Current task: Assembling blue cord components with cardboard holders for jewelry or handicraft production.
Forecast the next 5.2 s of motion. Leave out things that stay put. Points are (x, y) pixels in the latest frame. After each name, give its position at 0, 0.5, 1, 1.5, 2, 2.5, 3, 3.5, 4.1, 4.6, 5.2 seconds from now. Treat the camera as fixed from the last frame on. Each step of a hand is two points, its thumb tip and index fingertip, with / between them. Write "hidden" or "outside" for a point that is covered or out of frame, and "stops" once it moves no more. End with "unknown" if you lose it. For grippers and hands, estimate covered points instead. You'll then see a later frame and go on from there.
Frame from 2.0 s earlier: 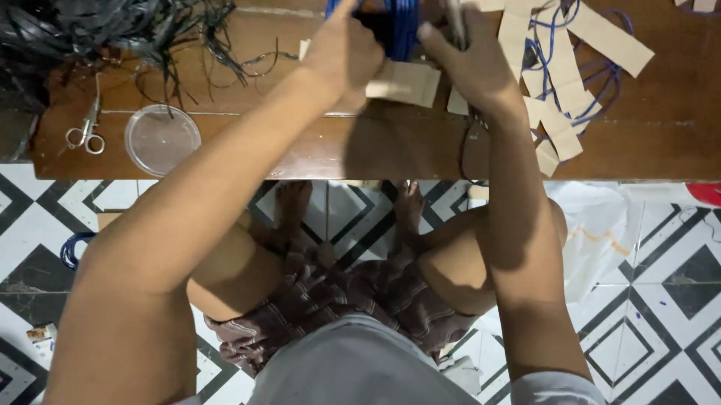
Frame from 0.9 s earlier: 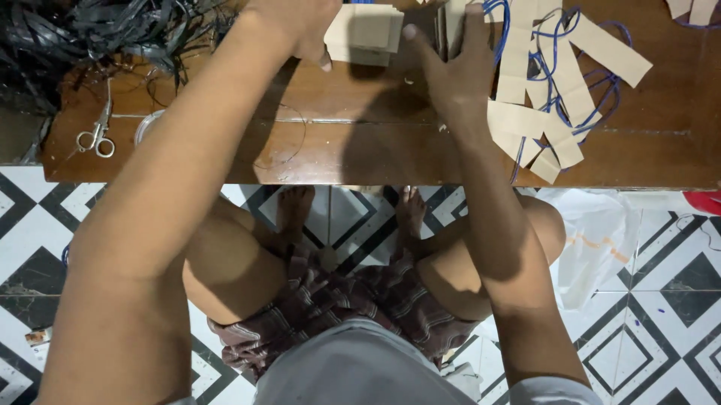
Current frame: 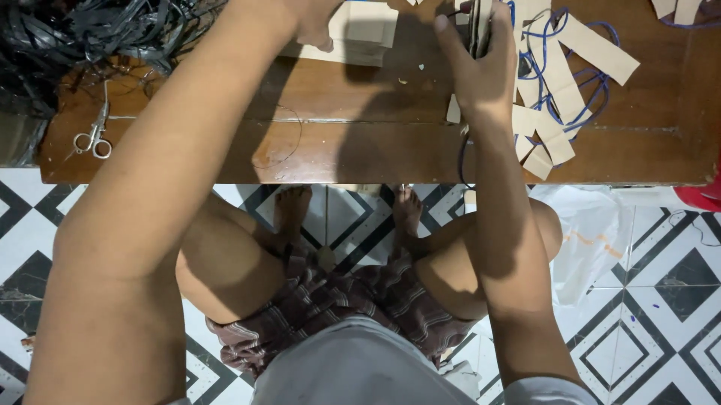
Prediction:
bundle of cardboard strips with blue cord loops: (479, 28) (438, 38) (413, 67) (441, 132) (408, 166) (410, 178) (395, 180) (409, 161) (426, 151) (373, 113) (356, 106)
right hand: (443, 25)/(468, 15) (434, 61)/(473, 16) (413, 106)/(470, 73) (478, 99)/(462, 121) (449, 97)/(446, 150) (441, 139)/(443, 186) (447, 145)/(435, 179) (457, 140)/(459, 168) (527, 97)/(530, 135) (483, 94)/(465, 98) (545, 49)/(551, 55)

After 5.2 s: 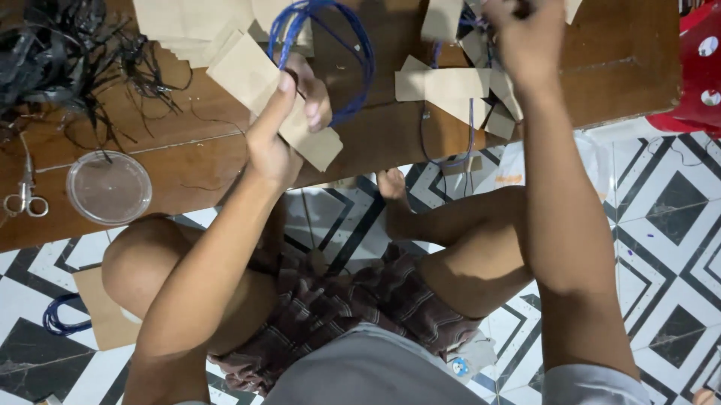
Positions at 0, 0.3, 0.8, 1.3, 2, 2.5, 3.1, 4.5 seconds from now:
bundle of cardboard strips with blue cord loops: (287, 90) (271, 81) (319, 94) (305, 98) (284, 85) (324, 89) (303, 91) (317, 94)
cardboard strip with blue cord loop: (443, 84) (431, 94) (328, 71) hidden hidden hidden hidden hidden
cardboard strip with blue cord loop: (553, 1) (553, 1) (553, 1) (553, 1) (520, 10) (366, 116) hidden hidden
cardboard strip with blue cord loop: (460, 104) (460, 104) (460, 104) (460, 104) (460, 104) (460, 104) (438, 89) (327, 105)
left hand: (292, 82)/(307, 72) (303, 103)/(298, 51) (342, 104)/(348, 69) (291, 75)/(337, 94) (287, 69)/(321, 68) (345, 121)/(335, 67) (307, 80)/(325, 93) (335, 131)/(348, 74)
right hand: (487, 1)/(494, 7) (476, 41)/(476, 52) (391, 48)/(388, 49) (454, 83)/(461, 53) (496, 24)/outside (373, 108)/(374, 138) (440, 90)/(456, 74) (403, 69)/(397, 61)

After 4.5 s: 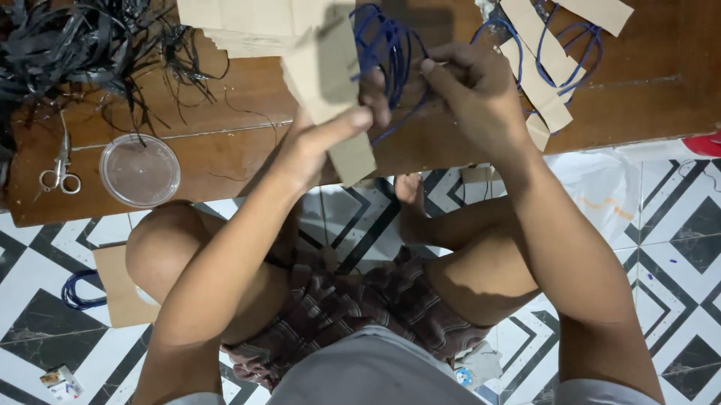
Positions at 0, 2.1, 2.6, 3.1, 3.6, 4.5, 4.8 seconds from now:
bundle of cardboard strips with blue cord loops: (344, 90) (384, 96) (357, 88) (366, 64) (412, 24) (460, 115) (438, 132)
white plastic sack with orange stripe: (597, 197) (597, 197) (597, 197) (597, 197) (597, 197) (523, 186) (473, 194)
left hand: (359, 128)/(375, 71) (392, 115)/(394, 116) (368, 74)/(380, 100) (373, 26)/(393, 48) (430, 2)/(469, 4) (482, 75)/(476, 94) (461, 110)/(459, 126)
right hand: (430, 68)/(425, 59) (436, 96)/(447, 54) (506, 64)/(531, 40) (551, 51)/(555, 40) (573, 23)/(571, 11) (470, 184)/(458, 181) (413, 213)/(418, 194)

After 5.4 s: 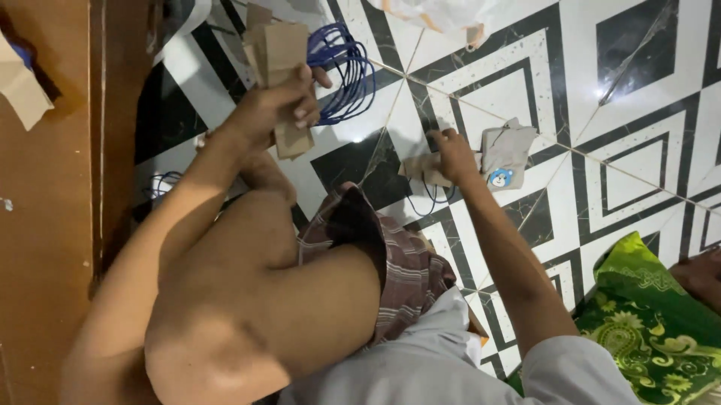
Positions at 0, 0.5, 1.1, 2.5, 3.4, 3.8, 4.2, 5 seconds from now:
bundle of cardboard strips with blue cord loops: (293, 84) (278, 22) (260, 45) (273, 31) (267, 18) outside outside outside
cardboard strip with blue cord loop: (426, 171) (400, 60) outside outside hidden hidden hidden hidden
cardboard strip with blue cord loop: outside outside outside outside outside (118, 153) outside outside
left hand: (308, 72)/(318, 78) (285, 4)/(299, 18) (249, 35)/(274, 34) (286, 59)/(292, 37) (285, 24)/(292, 34) outside outside outside
right hand: (436, 166)/(427, 131) (395, 98)/(407, 73) (369, 68)/(381, 40) (332, 27)/outside outside outside outside outside

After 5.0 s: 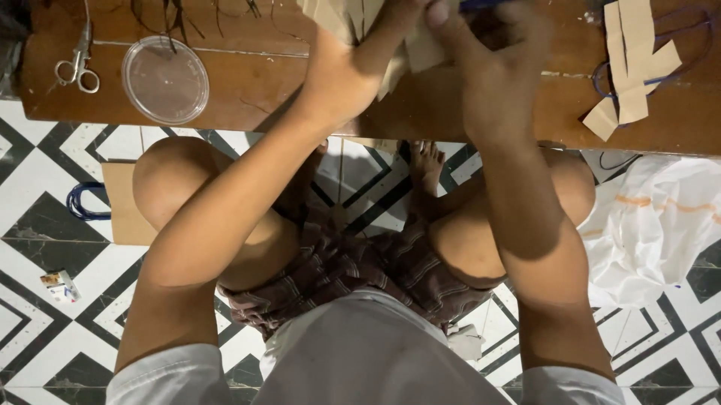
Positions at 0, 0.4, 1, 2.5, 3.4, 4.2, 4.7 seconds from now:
bundle of cardboard strips with blue cord loops: (366, 28) (397, 46) (355, 107) (429, 28) (418, 18) (377, 42) (350, 71)
cardboard strip with blue cord loop: (434, 34) (471, 46) hidden hidden hidden hidden hidden
left hand: (412, 7)/outside (416, 31)/(414, 33) (350, 50)/(368, 81) (431, 21)/(446, 31) (436, 38)/(449, 13) (380, 12)/(397, 18) (355, 80)/(358, 85)
right hand: (436, 16)/(444, 19) (489, 28)/(494, 19) (388, 104)/(387, 100) (574, 42)/(606, 14) (575, 39)/outside (375, 101)/(406, 52) (342, 170)/(337, 162)

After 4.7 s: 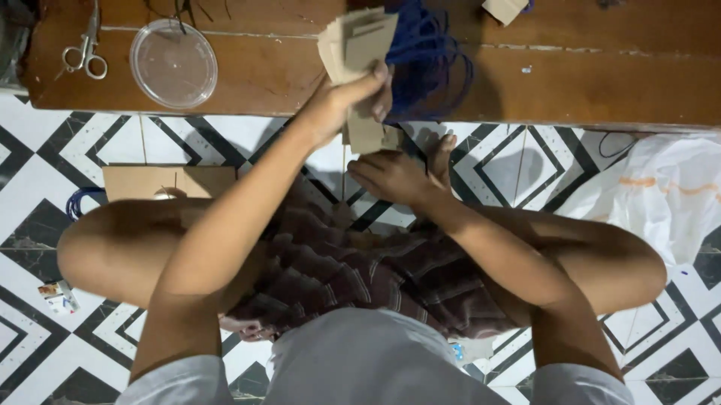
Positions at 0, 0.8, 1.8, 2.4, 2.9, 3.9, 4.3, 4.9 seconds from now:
bundle of cardboard strips with blue cord loops: (377, 68) (401, 80) (395, 77) (395, 1) outside outside outside outside
small bunch of cardboard strips with blue cords: hidden hidden (399, 163) (388, 227) (687, 10) outside outside (662, 16)
left hand: (384, 78)/(386, 83) (411, 83)/(403, 122) (400, 81)/(396, 91) outside/(414, 25) outside (495, 60)/outside (410, 39)/outside outside
right hand: (357, 171)/(352, 163) (337, 206)/(339, 160) (378, 163)/(376, 148) (418, 233)/(407, 187) (628, 9)/outside (529, 15)/outside outside (623, 32)/outside

